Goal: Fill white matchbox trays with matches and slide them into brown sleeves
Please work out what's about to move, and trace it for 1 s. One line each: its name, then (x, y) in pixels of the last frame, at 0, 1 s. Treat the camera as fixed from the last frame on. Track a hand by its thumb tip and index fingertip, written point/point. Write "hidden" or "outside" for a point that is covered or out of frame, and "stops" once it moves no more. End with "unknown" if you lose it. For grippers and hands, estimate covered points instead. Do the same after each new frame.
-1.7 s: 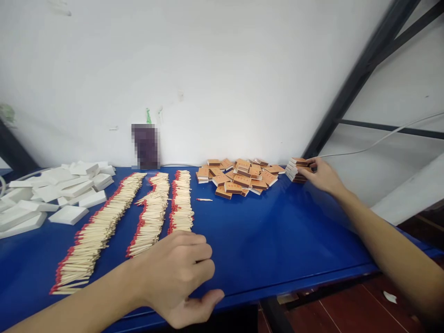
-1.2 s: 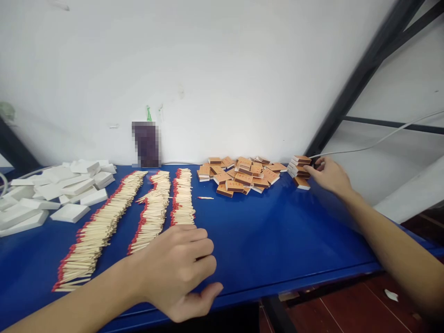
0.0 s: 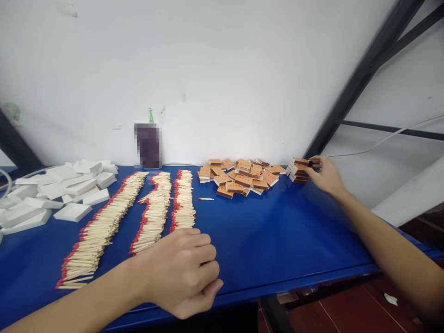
left hand: (217, 275)/(199, 285) (202, 259)/(183, 269)
right hand: (301, 167)/(305, 161) (292, 163)/(297, 158)

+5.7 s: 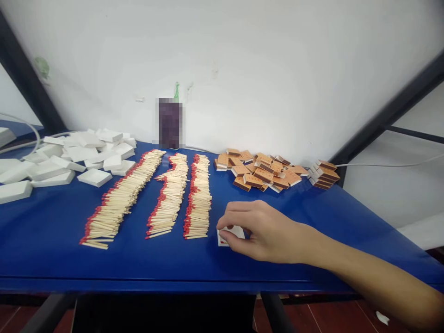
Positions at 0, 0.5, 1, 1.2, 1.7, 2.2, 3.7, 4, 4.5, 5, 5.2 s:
white matchbox tray: (230, 237) (230, 236) (221, 236) (221, 236) (221, 236) (221, 236) (221, 236) (221, 236) (231, 237) (215, 256) (203, 258)
small bunch of red-tipped matches: (196, 237) (196, 237) (196, 237) (193, 238) (194, 238) (193, 241) (196, 241) (217, 219) (232, 234) (215, 263) (202, 263)
right hand: (225, 232)/(221, 237) (226, 228)/(231, 229) (208, 242)/(204, 241) (205, 237)/(203, 240) (207, 237)/(204, 244) (206, 240)/(207, 248) (204, 244)/(207, 250) (227, 219)/(229, 227) (242, 237)/(247, 245) (230, 259)/(226, 260) (220, 258)/(214, 260)

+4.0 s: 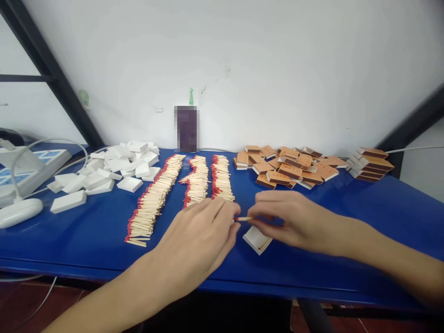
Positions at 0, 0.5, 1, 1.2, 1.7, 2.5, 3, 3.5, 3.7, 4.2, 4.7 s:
white matchbox tray: (257, 239) (260, 237) (245, 256) (232, 257) (241, 248) (229, 261) (228, 260) (227, 262) (226, 262) (227, 264) (227, 269)
small bunch of red-tipped matches: (243, 219) (261, 234) (246, 264) (232, 263) (245, 249) (228, 268) (227, 266) (226, 268) (225, 268) (225, 268) (226, 273)
left hand: (234, 227)/(237, 224) (262, 252)/(246, 235) (231, 261)/(233, 249) (212, 261)/(221, 246) (209, 255)/(215, 247) (193, 251)/(208, 269) (209, 272)/(214, 243) (205, 272)/(209, 253) (206, 275)/(210, 255) (209, 273)/(213, 252) (211, 276)/(214, 255)
right hand: (254, 219)/(257, 227) (272, 237)/(278, 246) (261, 260)/(257, 261) (250, 259)/(244, 260) (246, 234)/(237, 242) (242, 279)/(234, 256) (242, 236)/(236, 240) (238, 237)/(236, 243) (236, 237)/(233, 243) (236, 237)/(234, 242) (242, 233)/(243, 237)

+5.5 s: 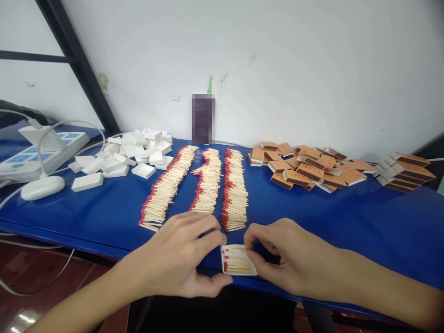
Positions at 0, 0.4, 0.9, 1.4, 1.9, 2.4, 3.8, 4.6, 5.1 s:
white matchbox tray: (239, 260) (238, 258) (238, 256) (239, 257) (239, 258) (239, 258) (238, 252) stops
small bunch of red-tipped matches: hidden hidden (236, 228) (236, 227) (235, 229) (236, 232) (240, 234) (237, 253) (236, 254)
left hand: (226, 268)/(223, 248) (226, 271)/(226, 246) (228, 266)/(229, 254) (228, 265)/(228, 258) (224, 264)/(221, 254) (223, 266)/(220, 248) (226, 265)/(220, 252) (229, 265)/(228, 249) (227, 260)/(231, 250)
right hand: (253, 257)/(254, 261) (256, 239)/(251, 243) (253, 226)/(245, 229) (248, 226)/(242, 226) (248, 227)/(244, 231) (251, 229)/(249, 237) (252, 235)/(255, 242) (249, 253)/(242, 253) (248, 262)/(238, 256)

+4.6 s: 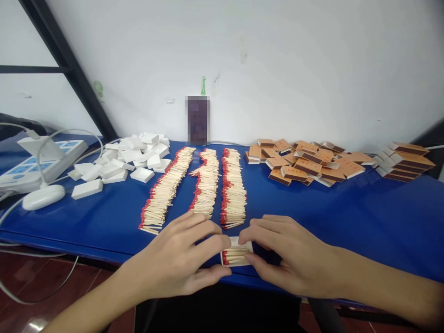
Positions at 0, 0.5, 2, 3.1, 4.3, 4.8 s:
left hand: (228, 264)/(227, 249) (227, 260)/(230, 250) (227, 267)/(228, 254) (224, 263)/(225, 240) (226, 269)/(223, 243) (224, 266)/(226, 244)
right hand: (248, 252)/(241, 252) (247, 260)/(238, 255) (244, 226)/(238, 227) (246, 228)/(240, 229) (245, 230)/(245, 236) (247, 233)/(244, 237)

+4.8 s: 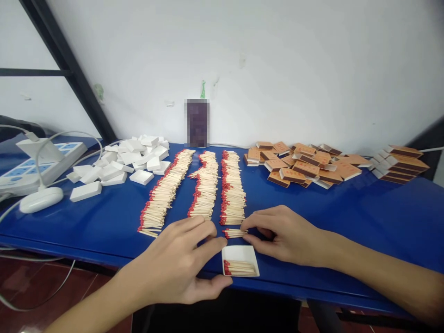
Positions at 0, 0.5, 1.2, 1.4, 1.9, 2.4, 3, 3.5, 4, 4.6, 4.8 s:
left hand: (224, 269)/(226, 246) (225, 270)/(228, 245) (226, 271)/(229, 244) (226, 273)/(227, 246) (227, 275)/(226, 246) (226, 282)/(225, 254) (224, 278)/(226, 252) (224, 276)/(226, 251) (226, 277)/(226, 250) stops
right hand: (247, 235)/(244, 239) (247, 236)/(239, 239) (245, 236)/(241, 239) (244, 237)/(241, 238) (244, 239)/(238, 239) (247, 229)/(235, 226) (247, 229)/(234, 226) (247, 231)/(235, 230) (248, 231)/(234, 230) (247, 229)/(233, 227) (247, 228)/(232, 225)

